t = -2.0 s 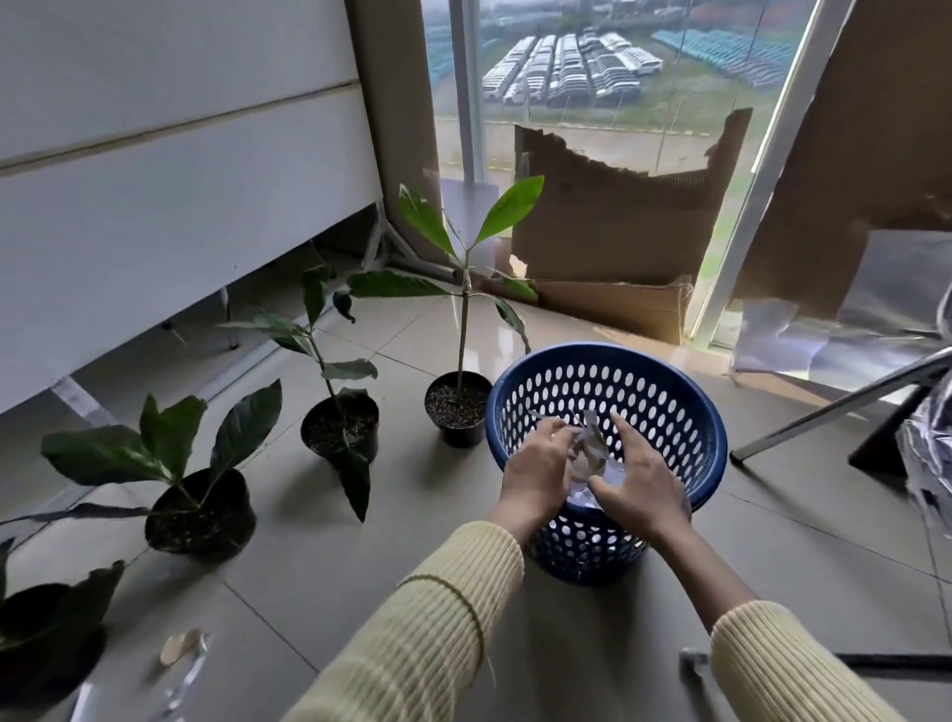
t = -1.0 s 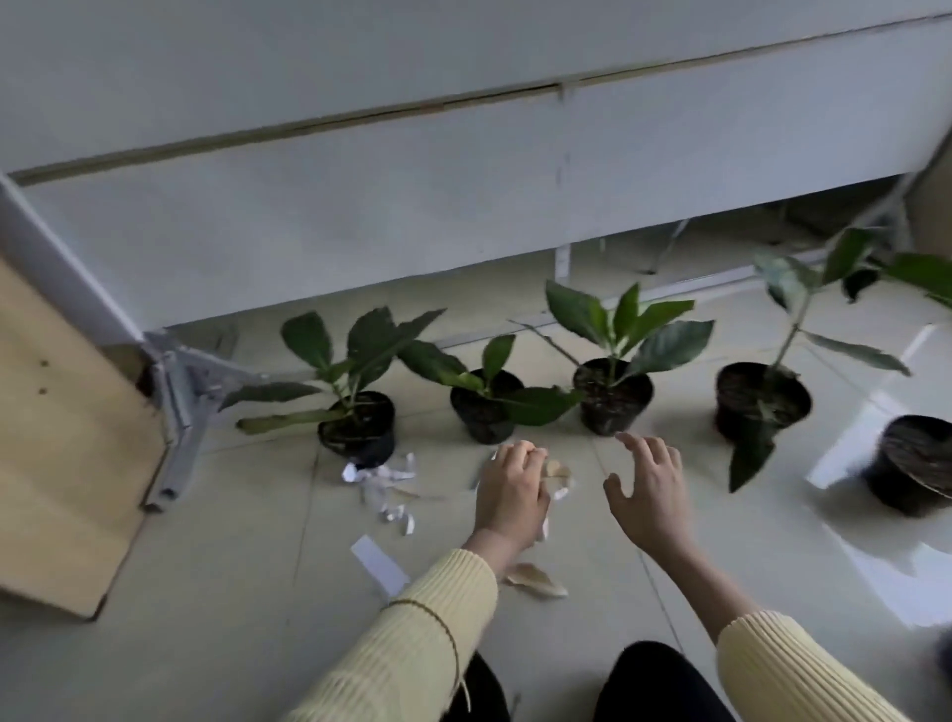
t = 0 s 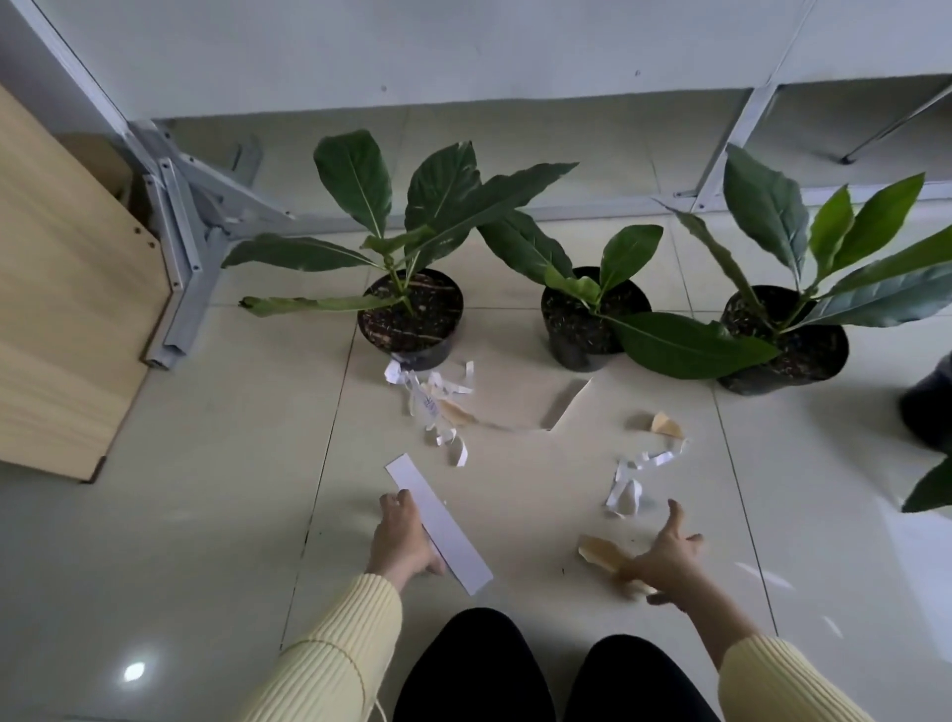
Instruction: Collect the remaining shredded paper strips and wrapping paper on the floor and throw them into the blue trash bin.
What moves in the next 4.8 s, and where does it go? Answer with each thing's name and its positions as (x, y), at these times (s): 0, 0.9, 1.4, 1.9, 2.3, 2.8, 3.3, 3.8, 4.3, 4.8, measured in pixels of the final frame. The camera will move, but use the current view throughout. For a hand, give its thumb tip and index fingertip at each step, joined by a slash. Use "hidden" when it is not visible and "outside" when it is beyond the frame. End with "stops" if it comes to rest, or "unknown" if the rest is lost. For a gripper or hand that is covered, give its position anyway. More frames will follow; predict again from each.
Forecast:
bunch of white paper strips and brown wrapping paper: (446, 432) (446, 432) (488, 432) (489, 433) (504, 455) (556, 475) (922, 575) hidden hidden outside
left hand: (447, 570)/(416, 512) (445, 472)/(415, 403) (467, 464)/(456, 385) (474, 439)/(485, 422) (483, 461)/(488, 464) (539, 481)/(532, 484) (831, 538)/(837, 548) outside outside outside
right hand: (612, 570)/(668, 501) (619, 445)/(670, 427) (526, 446)/(559, 408) (496, 455)/(506, 436) (513, 473)/(516, 479) (551, 490)/(561, 496) (847, 557)/(870, 589) outside unknown

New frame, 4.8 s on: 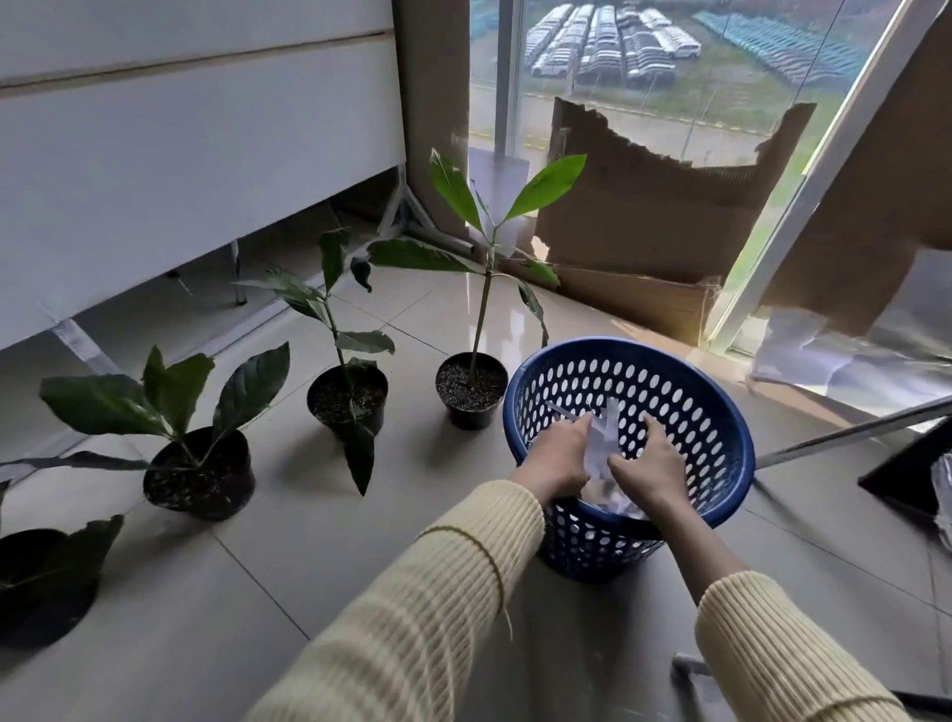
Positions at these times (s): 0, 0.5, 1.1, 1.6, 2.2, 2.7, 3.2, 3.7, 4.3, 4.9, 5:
left hand: (582, 465)/(589, 414) (449, 434)/(456, 387) outside outside outside outside outside outside outside outside outside
right hand: (613, 457)/(647, 418) (521, 393)/(529, 364) (152, 655)/(140, 615) outside outside outside outside outside outside outside outside

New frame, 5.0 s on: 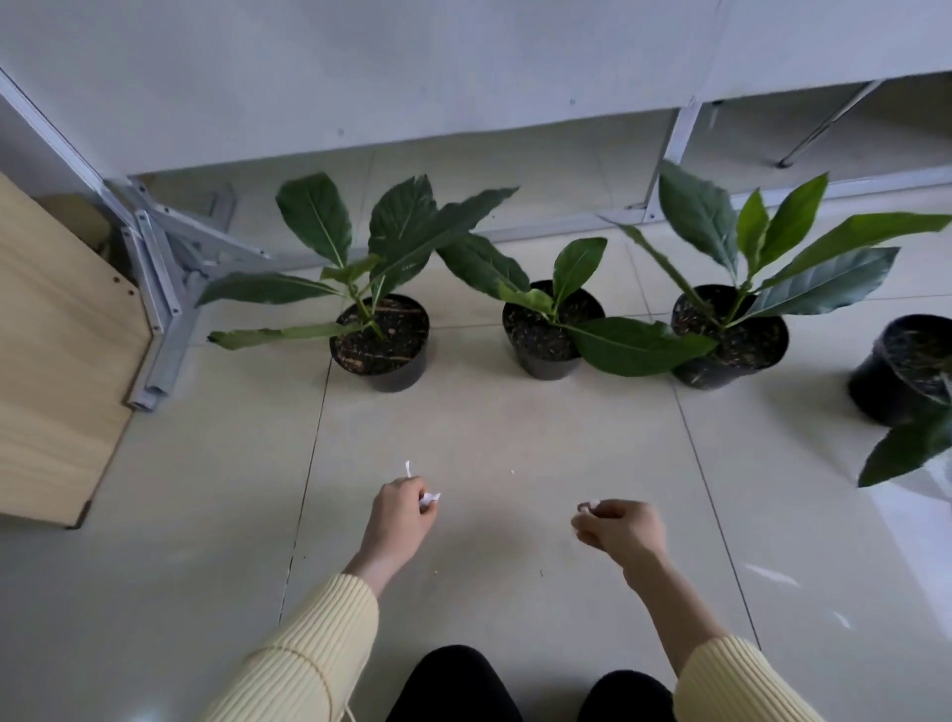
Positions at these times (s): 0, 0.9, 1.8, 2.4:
small white paper shreds: (427, 497) outside outside hidden
curled white paper scraps: (589, 508) outside outside hidden
left hand: (432, 500)/(413, 510) outside outside outside
right hand: (575, 521)/(579, 519) outside outside outside

